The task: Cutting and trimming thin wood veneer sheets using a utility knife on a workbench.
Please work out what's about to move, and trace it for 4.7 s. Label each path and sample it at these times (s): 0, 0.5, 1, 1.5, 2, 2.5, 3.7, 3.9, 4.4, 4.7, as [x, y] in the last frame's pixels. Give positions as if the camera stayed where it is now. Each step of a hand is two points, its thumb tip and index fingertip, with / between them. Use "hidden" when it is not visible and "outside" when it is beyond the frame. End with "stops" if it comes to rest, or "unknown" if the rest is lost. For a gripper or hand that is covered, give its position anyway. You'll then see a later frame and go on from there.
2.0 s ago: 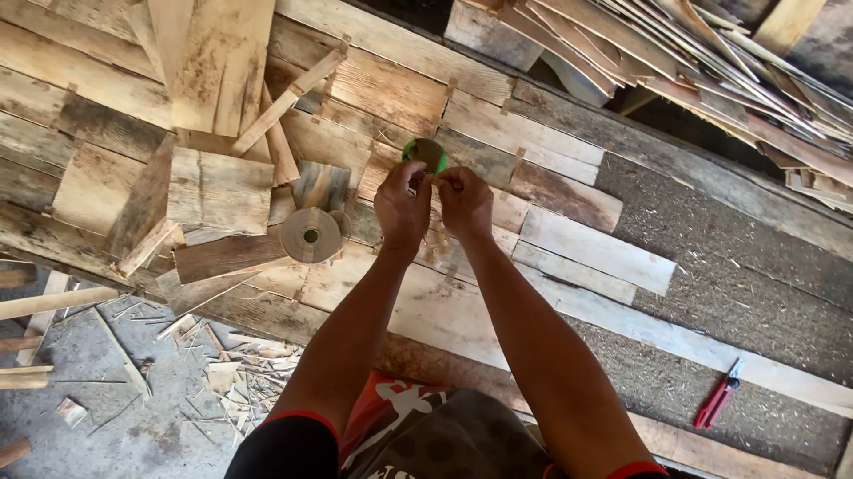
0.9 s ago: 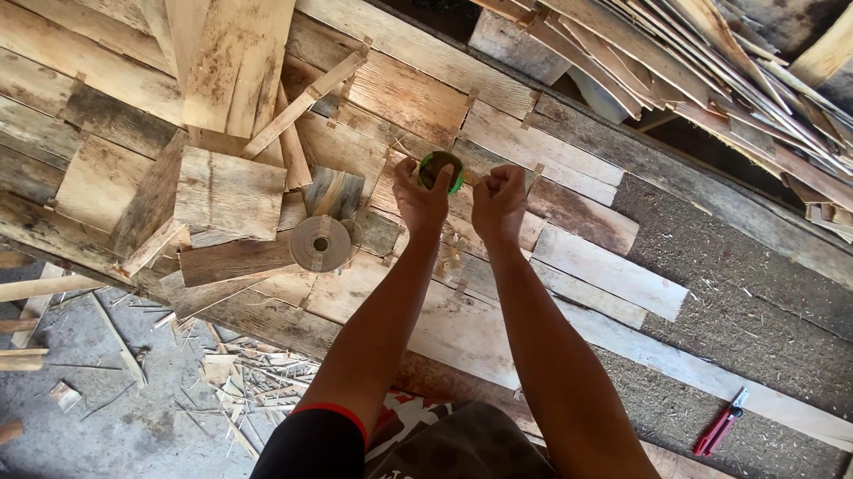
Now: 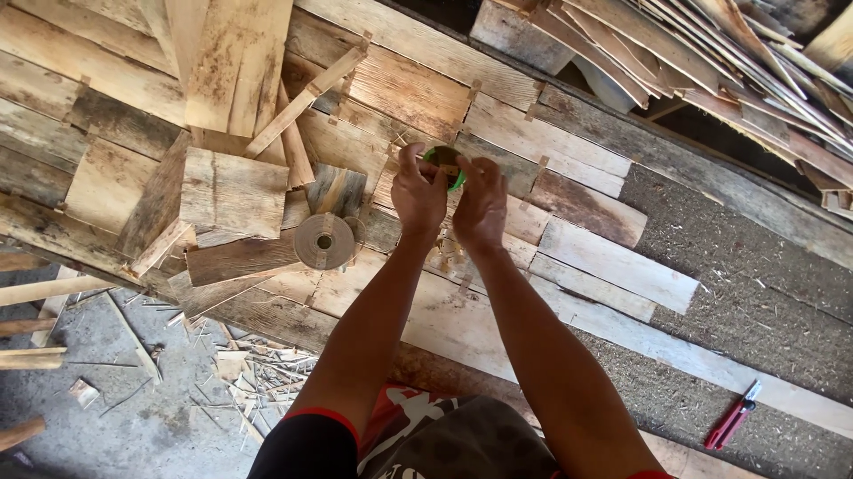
short brown paper tape strip: [448, 170] [437, 172] [512, 255] [575, 268] [545, 254] [543, 245] stops
left hand: [442, 169]/[423, 146] [434, 173]/[426, 167] [510, 255]/[507, 252] [535, 282]/[530, 262] [532, 291]/[531, 253] [532, 286]/[538, 252] stops
right hand: [471, 186]/[462, 158] [457, 202]/[467, 171] [525, 258]/[517, 257] [589, 265]/[585, 265] [550, 251]/[550, 251] [549, 240]/[550, 240] [549, 237]/[555, 241] [539, 239]/[557, 242] [538, 241]/[558, 243] [538, 247]/[557, 242]

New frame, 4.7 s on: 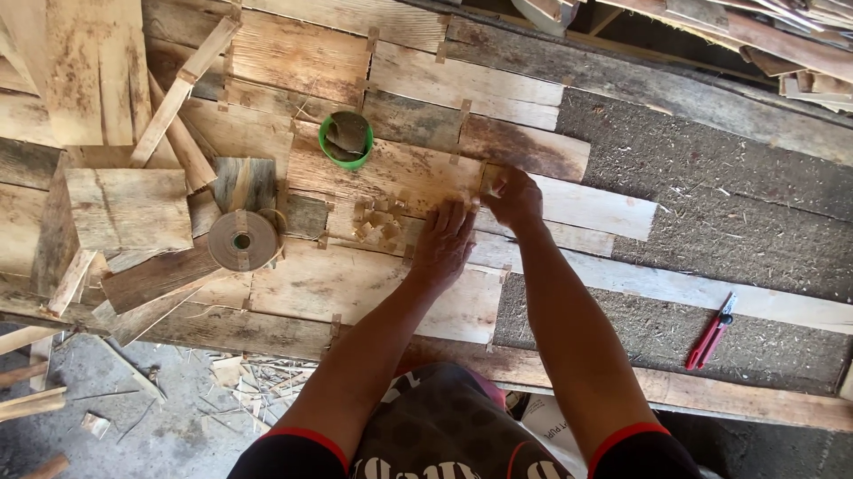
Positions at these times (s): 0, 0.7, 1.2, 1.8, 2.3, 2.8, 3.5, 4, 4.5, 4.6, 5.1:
short brown paper tape strip: hidden hidden hidden hidden hidden hidden hidden hidden [406, 210] [411, 211] [396, 233]
left hand: [474, 247]/[472, 203] [461, 243]/[466, 211] [464, 244]/[472, 211] [464, 244]/[472, 213] [465, 244]/[474, 215] [466, 244]/[475, 214] [464, 243]/[469, 212] [433, 273]/[430, 251] [395, 309]/[380, 283] [394, 296]/[384, 276] [394, 215]/[401, 219]
right hand: [476, 200]/[496, 191] [482, 206]/[497, 193] [484, 192]/[500, 193] [481, 202]/[498, 192] [547, 241]/[558, 225] [548, 238]/[554, 222] [541, 242]/[560, 217] [460, 228]/[464, 216] [407, 210]/[409, 203] [413, 210]/[413, 205] [394, 234]/[395, 231]

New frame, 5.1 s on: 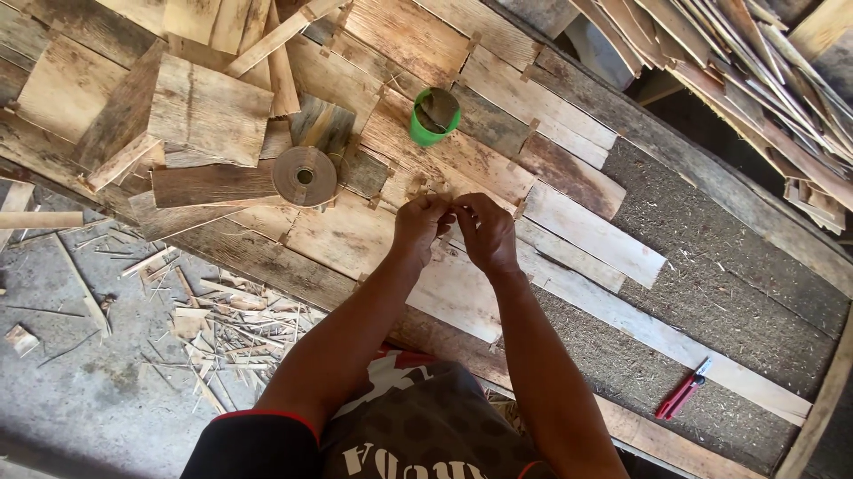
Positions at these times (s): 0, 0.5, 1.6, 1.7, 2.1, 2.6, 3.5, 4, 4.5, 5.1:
short brown paper tape strip: [449, 210] [441, 177] [435, 116] [435, 117] [442, 124] [447, 121] [427, 119] [410, 116] [466, 164] [517, 239]
left hand: [447, 196]/[449, 202] [441, 173]/[433, 156] [421, 113]/[401, 83] [434, 116]/[400, 96] [440, 113]/[401, 103] [433, 106]/[395, 97] [419, 115]/[402, 93] [416, 115]/[395, 99] [463, 162]/[443, 146] [478, 262]/[491, 241]
right hand: [458, 206]/[458, 204] [447, 183]/[443, 179] [442, 118]/[454, 110] [441, 119]/[459, 111] [444, 121]/[462, 113] [453, 123]/[473, 116] [459, 134]/[452, 104] [443, 170]/[433, 109] [477, 157]/[473, 160] [532, 237]/[528, 238]

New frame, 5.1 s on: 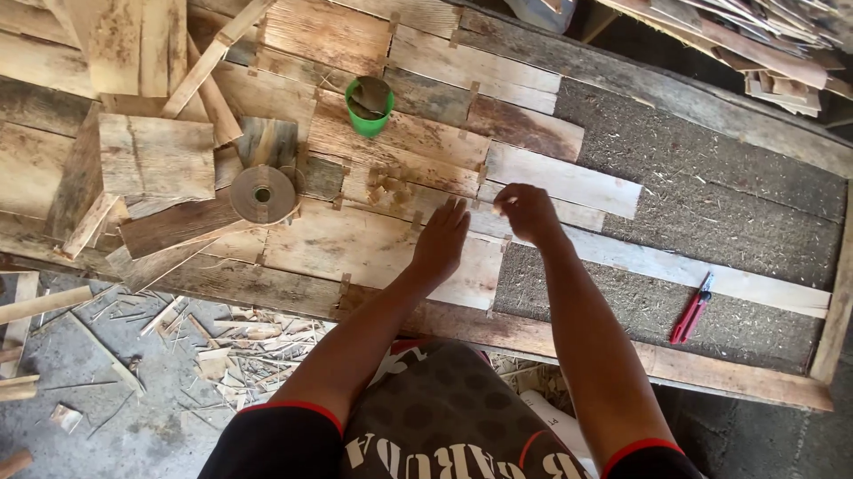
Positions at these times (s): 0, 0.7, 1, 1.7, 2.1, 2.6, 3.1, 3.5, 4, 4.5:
green cup with sponge: [369, 105] [369, 105] [369, 105] [369, 105] [369, 105] [369, 105] [369, 105] [369, 105] [381, 102] [398, 114]
short brown paper tape strip: [489, 206] [476, 191] [475, 191] [475, 191] [475, 197] stops
left hand: [457, 238]/[464, 215] [455, 240]/[463, 210] [458, 243]/[467, 209] [459, 237]/[470, 197] [460, 236]/[469, 198] [460, 234]/[470, 196] [461, 239]/[470, 199] [454, 220]/[462, 183] [409, 127]/[362, 39] [404, 134]/[376, 51]
right hand: [502, 201]/[499, 203] [480, 198]/[483, 197] [480, 196]/[481, 195] [474, 196]/[482, 194] [476, 195]/[494, 196] [479, 187]/[496, 194] [473, 197]/[495, 192] [476, 212]/[493, 195] [510, 287]/[526, 268] [538, 342]/[557, 328]

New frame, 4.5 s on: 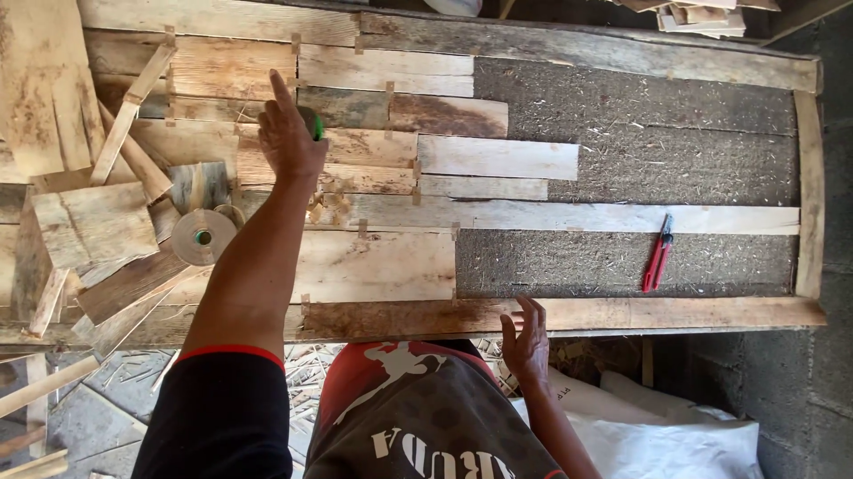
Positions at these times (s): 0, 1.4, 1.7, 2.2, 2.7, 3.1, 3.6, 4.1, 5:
green cup with sponge: [309, 126] [360, 138] stops
short brown paper tape strip: hidden hidden [336, 197] [340, 204] [350, 222] [358, 211] [367, 172] [371, 141] [385, 152]
left hand: [326, 144]/[267, 72] [310, 284]/[289, 277] [321, 293]/[300, 280] [333, 220]/[340, 226] [333, 209]/[337, 215] [350, 201]/[356, 208] [361, 168]/[359, 165] [340, 141]/[337, 115] [373, 139]/[335, 129]
right hand: [503, 315]/[519, 297] [357, 218]/[352, 206] [344, 196]/[349, 193] [348, 197]/[350, 197] [353, 212]/[347, 204] [360, 203]/[361, 202] [372, 175]/[372, 172] [381, 145]/[383, 136] [390, 153]/[410, 138]

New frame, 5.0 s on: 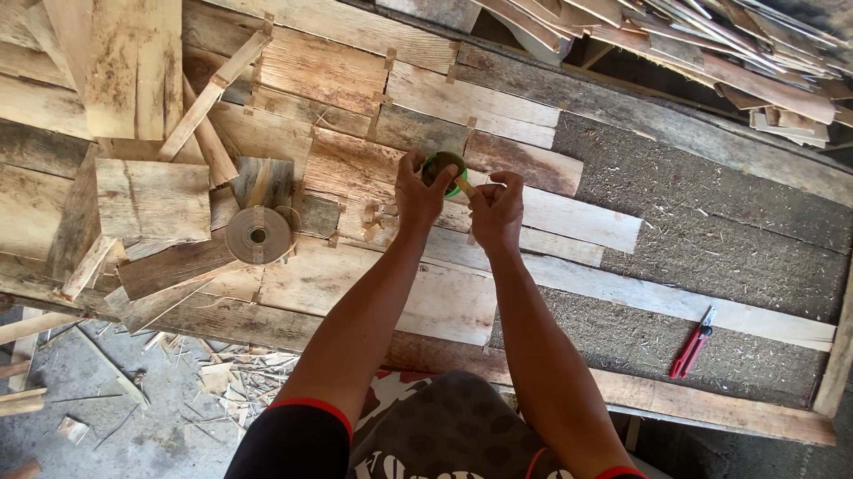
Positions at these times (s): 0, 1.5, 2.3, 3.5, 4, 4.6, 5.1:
short brown paper tape strip: [464, 185] [436, 164] [476, 222] [490, 176] [489, 173] stops
left hand: [454, 169]/[417, 149] [431, 159]/[419, 142] [468, 219]/[458, 213] [498, 238]/[480, 193] [500, 233]/[480, 191] [507, 228]/[480, 190] [511, 211]/[483, 168]
right hand: [470, 189]/[493, 178] [452, 216]/[458, 165] [488, 223]/[483, 223] [498, 178]/[497, 176] [501, 170]/[497, 174] [494, 162]/[496, 163] [492, 160]/[494, 160]

